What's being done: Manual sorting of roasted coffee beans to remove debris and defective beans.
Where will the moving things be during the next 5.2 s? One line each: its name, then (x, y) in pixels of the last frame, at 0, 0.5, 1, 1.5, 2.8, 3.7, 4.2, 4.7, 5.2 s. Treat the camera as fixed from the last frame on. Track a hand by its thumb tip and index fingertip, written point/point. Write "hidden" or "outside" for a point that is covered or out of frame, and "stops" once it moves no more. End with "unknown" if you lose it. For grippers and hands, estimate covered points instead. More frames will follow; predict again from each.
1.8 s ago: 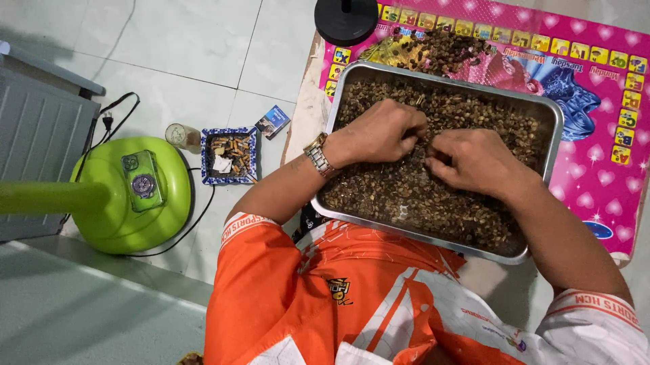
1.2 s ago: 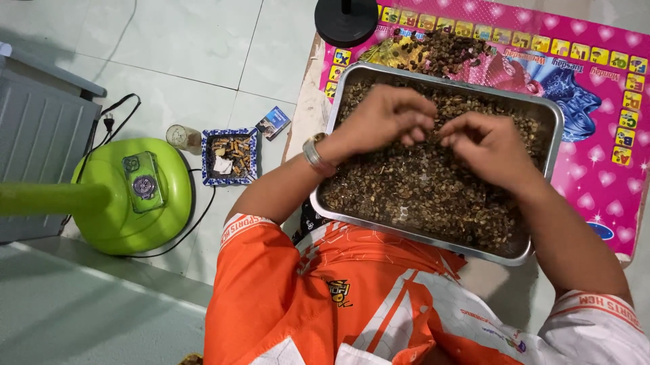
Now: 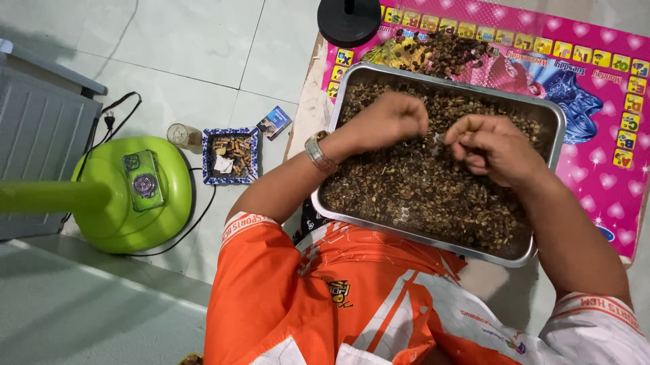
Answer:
left hand: (419, 127)/(425, 133) (406, 143)/(407, 147) (409, 153)/(403, 152) (404, 136)/(397, 135) (407, 139)/(407, 135) (397, 130)/(392, 127) (416, 125)/(407, 125) (417, 117)/(411, 128) (406, 170)/(403, 167)
right hand: (464, 139)/(453, 140) (434, 162)/(434, 157) (431, 162)/(441, 159) (497, 121)/(471, 133) (440, 153)/(449, 150) (447, 134)/(450, 138) (444, 154)/(449, 151) (489, 102)/(476, 135) (437, 157)/(433, 150)

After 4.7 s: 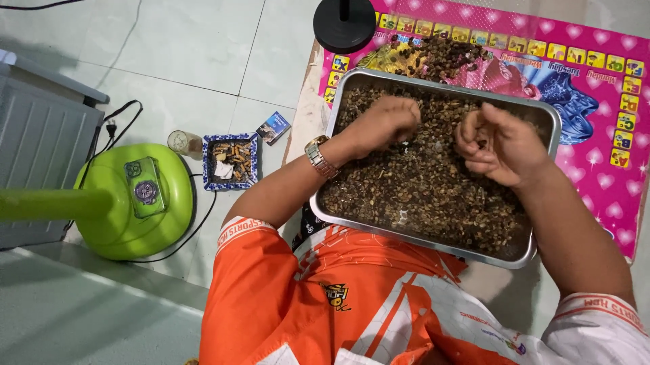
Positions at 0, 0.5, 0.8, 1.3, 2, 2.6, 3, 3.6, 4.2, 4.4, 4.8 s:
left hand: (414, 121)/(409, 132) (404, 173)/(402, 171) (411, 159)/(406, 163) (428, 154)/(405, 155) (404, 157)/(398, 158) (408, 163)/(401, 162) (411, 164)/(405, 157) (409, 169)/(403, 160) (416, 164)/(401, 154) (406, 157)/(398, 143) (410, 166)/(405, 150)
right hand: (485, 106)/(472, 138) (435, 161)/(431, 154) (430, 180)/(426, 170) (463, 139)/(469, 146) (432, 158)/(431, 156) (433, 167)/(435, 164) (435, 149)/(454, 162) (437, 142)/(456, 158) (438, 138)/(457, 156) (432, 131)/(451, 152) (442, 134)/(464, 157)

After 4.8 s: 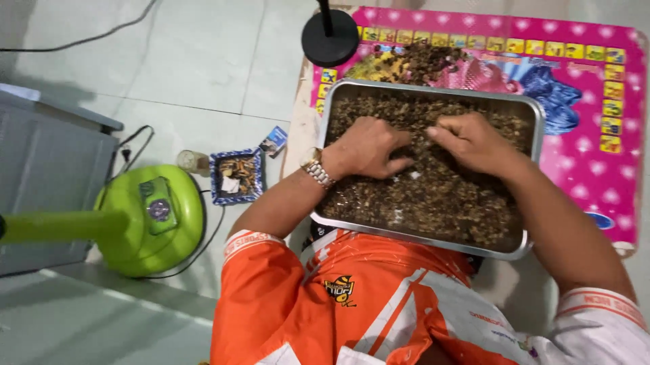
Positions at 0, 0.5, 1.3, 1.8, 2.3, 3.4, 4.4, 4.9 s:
left hand: (406, 162)/(401, 147) (413, 162)/(417, 147) (404, 167)/(401, 158) (404, 130)/(405, 137) (403, 160)/(399, 159) (407, 148)/(404, 152) (411, 151)/(400, 153) (412, 161)/(408, 162)
right hand: (434, 129)/(458, 149) (454, 143)/(437, 149) (436, 174)/(429, 159) (454, 140)/(448, 150) (432, 164)/(430, 160) (445, 128)/(450, 143) (437, 157)/(440, 153) (446, 147)/(448, 149)

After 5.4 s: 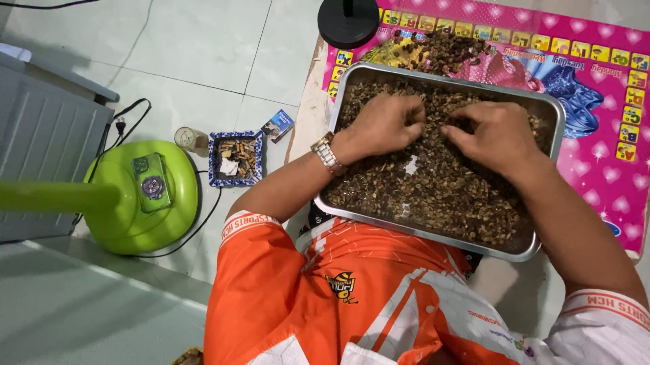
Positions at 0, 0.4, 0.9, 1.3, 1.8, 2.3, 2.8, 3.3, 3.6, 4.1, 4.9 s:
left hand: (409, 134)/(407, 135) (406, 133)/(406, 136) (409, 124)/(405, 114) (412, 122)/(402, 124) (430, 95)/(410, 113) (449, 28)/(440, 44) (410, 127)/(414, 112) (426, 138)/(433, 138) (408, 105)/(423, 105) (411, 142)/(410, 139) (421, 149)/(401, 144)
right hand: (448, 143)/(451, 142) (444, 142)/(447, 140) (462, 119)/(470, 127) (459, 116)/(455, 129) (452, 122)/(444, 136) (495, 24)/(487, 43) (450, 138)/(445, 114) (442, 145)/(443, 142) (478, 114)/(466, 111) (446, 146)/(445, 144) (445, 160)/(451, 151)

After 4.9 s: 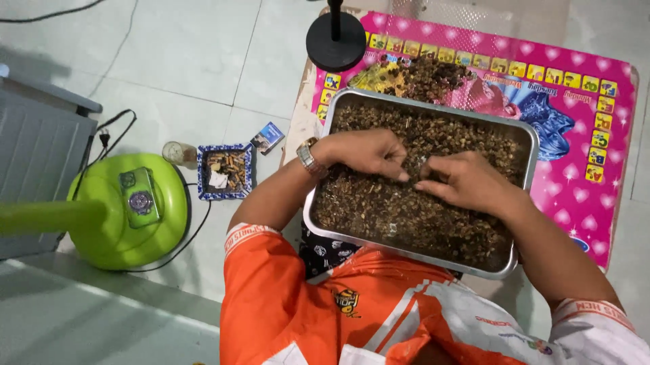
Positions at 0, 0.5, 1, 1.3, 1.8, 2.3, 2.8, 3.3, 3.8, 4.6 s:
left hand: (400, 177)/(382, 171) (387, 174)/(389, 161) (395, 181)/(391, 168) (388, 171)/(388, 163) (394, 168)/(379, 166) (391, 147)/(398, 149) (399, 179)/(392, 166) (392, 169)/(388, 164) (397, 171)/(388, 176) (388, 171)/(387, 174)
right hand: (422, 187)/(427, 179) (429, 175)/(437, 170) (445, 160)/(450, 166) (453, 147)/(458, 160) (425, 184)/(425, 168) (426, 183)/(423, 172) (420, 191)/(423, 175) (419, 190)/(422, 181) (429, 168)/(433, 166) (422, 188)/(421, 182)

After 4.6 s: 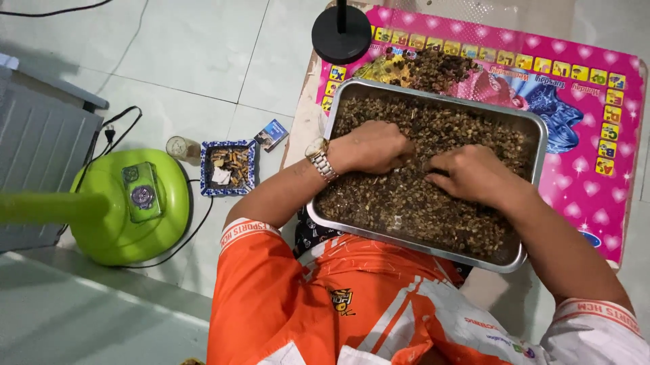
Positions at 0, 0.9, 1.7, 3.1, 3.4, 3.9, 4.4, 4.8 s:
left hand: (398, 161)/(396, 163) (401, 161)/(399, 156) (400, 161)/(387, 151) (395, 150)/(387, 146) (395, 153)/(388, 145) (396, 154)/(386, 148) (399, 156)/(389, 145) (395, 169)/(406, 154)
right hand: (432, 177)/(432, 171) (444, 170)/(441, 161) (437, 165)/(439, 162) (426, 165)/(431, 155) (425, 166)/(433, 164) (425, 167)/(433, 165) (428, 167)/(431, 163) (422, 182)/(431, 160)

